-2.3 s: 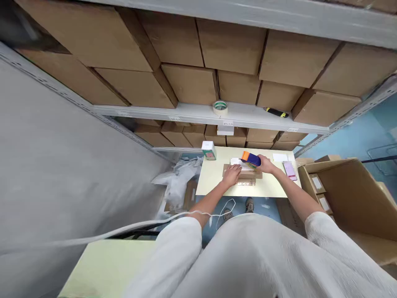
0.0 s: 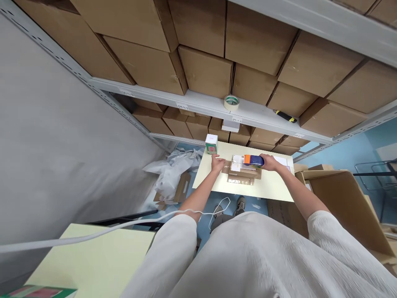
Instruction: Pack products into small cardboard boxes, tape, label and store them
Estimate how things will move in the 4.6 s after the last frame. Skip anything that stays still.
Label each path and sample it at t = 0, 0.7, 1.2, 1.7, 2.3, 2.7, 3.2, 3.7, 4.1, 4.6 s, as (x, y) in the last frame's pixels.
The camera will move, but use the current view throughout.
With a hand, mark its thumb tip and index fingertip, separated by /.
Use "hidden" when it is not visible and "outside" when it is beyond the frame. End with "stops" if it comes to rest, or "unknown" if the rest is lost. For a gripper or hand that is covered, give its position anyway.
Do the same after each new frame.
orange and blue tape dispenser: (254, 160) (251, 159) (253, 161) (268, 164) (278, 168) (274, 166) (276, 167) (279, 169) (277, 168) (282, 172)
left hand: (225, 161)/(219, 156) (230, 163)/(226, 160) (240, 173)/(242, 155) (240, 172)/(241, 155) (238, 172)/(242, 155) (238, 172)/(242, 156) (238, 172)/(241, 156) (238, 172)/(242, 156) (240, 171)/(239, 156) (238, 162)/(234, 151)
right hand: (257, 167)/(259, 161) (257, 166)/(258, 161) (259, 167)/(259, 161) (273, 170)/(272, 166) (282, 174)/(278, 169) (275, 173)/(272, 167) (271, 174)/(274, 175) (274, 175)/(276, 174) (270, 173)/(272, 170) (260, 165)/(261, 156)

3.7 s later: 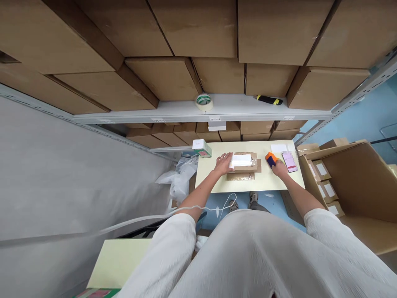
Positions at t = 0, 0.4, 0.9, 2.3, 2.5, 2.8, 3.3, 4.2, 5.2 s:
small cardboard box: (243, 163) (243, 163) (239, 161) (239, 156) (239, 160) (240, 161) (238, 161) (239, 158) (241, 152)
left hand: (233, 170)/(233, 153) (235, 169)/(231, 153) (230, 160)/(225, 149) (227, 164)/(216, 155) (220, 165)/(213, 155) (222, 157)/(225, 156) (225, 168)/(226, 157) (229, 171)/(229, 153) (227, 193)/(226, 178)
right hand: (273, 165)/(275, 163) (268, 164)/(270, 160) (254, 158)/(253, 149) (252, 165)/(255, 162) (258, 165)/(260, 163) (260, 157)/(258, 154) (253, 161)/(251, 154) (250, 168)/(248, 149) (249, 183)/(244, 175)

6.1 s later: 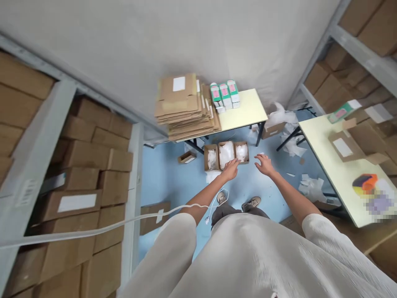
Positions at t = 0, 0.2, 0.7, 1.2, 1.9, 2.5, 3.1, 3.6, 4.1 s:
crumpled white packing paper: (212, 158) (212, 158) (212, 158) (212, 158) (211, 155) (207, 157) (203, 160) (201, 159) (210, 157)
left hand: (235, 169)/(241, 161) (216, 174)/(221, 166) (192, 175)/(197, 168) (199, 172)/(202, 167) (205, 170)/(207, 166) (205, 170)/(207, 168) (200, 168)/(203, 166) (197, 165)/(197, 159) (204, 160)/(209, 156)
right hand: (256, 163)/(254, 158) (236, 166)/(234, 161) (208, 170)/(206, 165) (207, 168)/(205, 164) (208, 163)/(207, 159) unknown

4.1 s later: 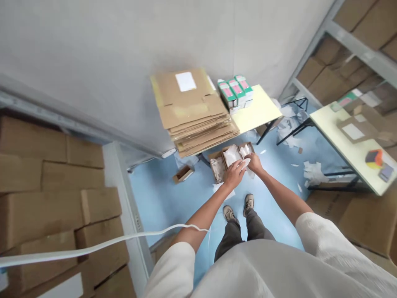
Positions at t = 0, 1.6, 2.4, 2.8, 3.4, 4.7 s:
green and white product box: (343, 101) (343, 101) (343, 101) (343, 101) (340, 97) (374, 93)
crumpled white packing paper: (246, 163) (385, 103) (380, 105) (384, 103) (387, 96) (387, 96)
left hand: (244, 168)/(247, 162) (366, 103)/(371, 104) (363, 108)/(363, 112) (360, 107)/(362, 110) (343, 98)/(352, 95) (371, 88)/(382, 84)
right hand: (246, 160)/(244, 159) (365, 118)/(361, 117) (359, 122)/(357, 116) (369, 119)/(364, 116) (360, 103)/(355, 101) (369, 105)/(379, 101)

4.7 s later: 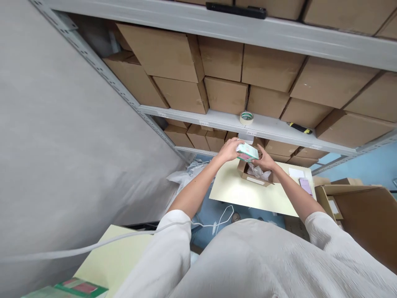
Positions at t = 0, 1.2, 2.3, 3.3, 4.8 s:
orange and blue tape dispenser: (295, 184) (295, 184) (295, 184) (295, 184) (293, 173)
green and white product box: (247, 151) (259, 174) (259, 174) hidden hidden
left hand: (240, 154)/(245, 144) (242, 167)/(245, 160) (249, 172)/(248, 165) (252, 176)/(255, 171) (253, 176)/(256, 171)
right hand: (254, 162)/(258, 147) (280, 174)/(278, 170) (274, 173)/(274, 167) (272, 176)/(269, 171) (291, 177)/(292, 174)

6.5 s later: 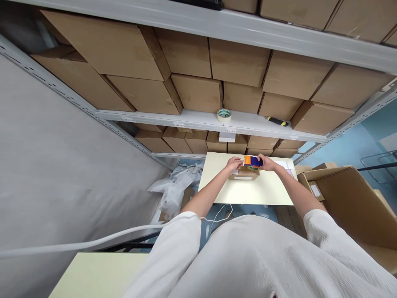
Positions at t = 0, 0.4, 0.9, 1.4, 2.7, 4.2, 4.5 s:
orange and blue tape dispenser: (252, 161) (251, 162) (249, 161) (252, 160) (244, 161) (272, 165) (276, 166)
left hand: (244, 162)/(241, 159) (242, 164)/(238, 157) (237, 162)/(231, 154) (225, 162)/(219, 155) (231, 166)/(224, 161) (236, 174)/(237, 158) (236, 174)/(237, 159)
right hand: (259, 169)/(260, 161) (257, 170)/(258, 162) (254, 167)/(256, 161) (256, 165)/(258, 160) (254, 164)/(251, 159) (283, 169)/(279, 165) (287, 169)/(282, 165)

